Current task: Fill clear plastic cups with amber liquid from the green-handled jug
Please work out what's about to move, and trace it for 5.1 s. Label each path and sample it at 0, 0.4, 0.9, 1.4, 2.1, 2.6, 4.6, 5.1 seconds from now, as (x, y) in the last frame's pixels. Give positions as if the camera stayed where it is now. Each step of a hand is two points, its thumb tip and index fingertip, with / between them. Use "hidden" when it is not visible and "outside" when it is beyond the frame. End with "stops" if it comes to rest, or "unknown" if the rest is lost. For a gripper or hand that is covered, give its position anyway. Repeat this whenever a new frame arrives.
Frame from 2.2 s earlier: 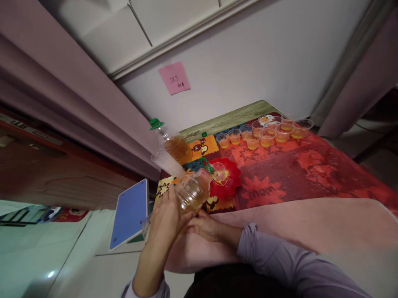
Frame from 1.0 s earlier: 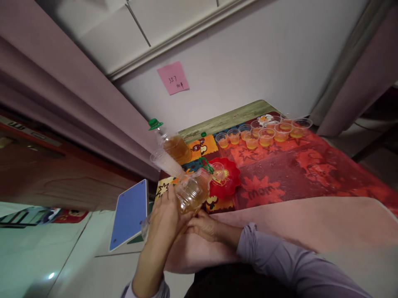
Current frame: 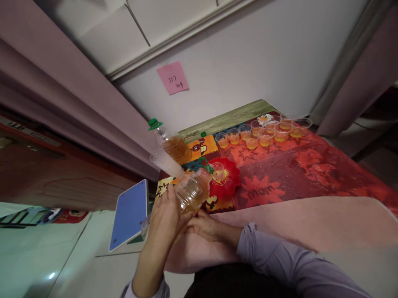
open green-handled plastic jug: (183, 199) (183, 199) (183, 199) (183, 199) (183, 199) (183, 198) (183, 197) (174, 200)
left hand: (187, 211)/(173, 187) (187, 211)/(172, 186) (187, 211)/(173, 187) (187, 210)/(174, 186) (187, 210)/(173, 185) (187, 211)/(173, 186) (188, 210)/(172, 184) (182, 214)/(156, 201)

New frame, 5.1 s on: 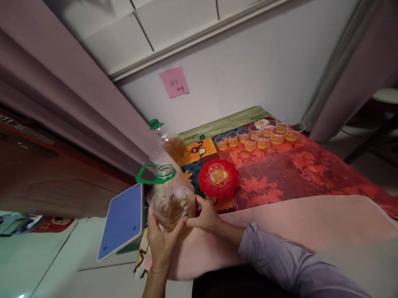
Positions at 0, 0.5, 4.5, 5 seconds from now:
open green-handled plastic jug: (172, 201) (163, 219) (163, 217) (164, 221)
clear plastic cup: hidden hidden (154, 146) (217, 175)
left hand: (181, 215)/(154, 202) (177, 223)/(151, 214) (175, 231)/(159, 213) (173, 237)/(152, 216)
right hand: (181, 225)/(184, 204) (201, 201)/(201, 195) (160, 144)/(160, 143) (223, 175)/(222, 176)

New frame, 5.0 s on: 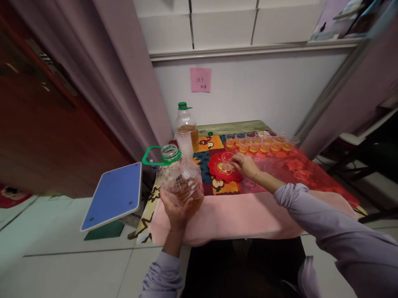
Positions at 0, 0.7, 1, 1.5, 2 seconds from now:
open green-handled plastic jug: (182, 185) (180, 184) (178, 182) (180, 180) (189, 175)
left hand: (194, 196)/(168, 181) (189, 193)/(169, 181) (190, 196)/(165, 185) (193, 186)/(167, 179) unknown
right hand: (232, 163)/(230, 164) (208, 174)/(206, 165) (194, 190)/(188, 174) (186, 202)/(188, 177) (187, 201)/(184, 189)

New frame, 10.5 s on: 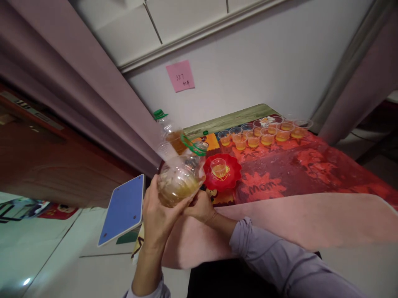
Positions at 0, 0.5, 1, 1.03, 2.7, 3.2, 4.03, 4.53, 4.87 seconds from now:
open green-handled plastic jug: (179, 183) (156, 199) (160, 201) stops
clear plastic cup: (219, 169) (219, 169) (219, 169) (219, 168) hidden hidden hidden (223, 150) (223, 150)
clear plastic cup: hidden hidden hidden hidden hidden (166, 152) (180, 143) (221, 168) (215, 171)
left hand: (188, 195)/(157, 175) (170, 207)/(147, 202) unknown

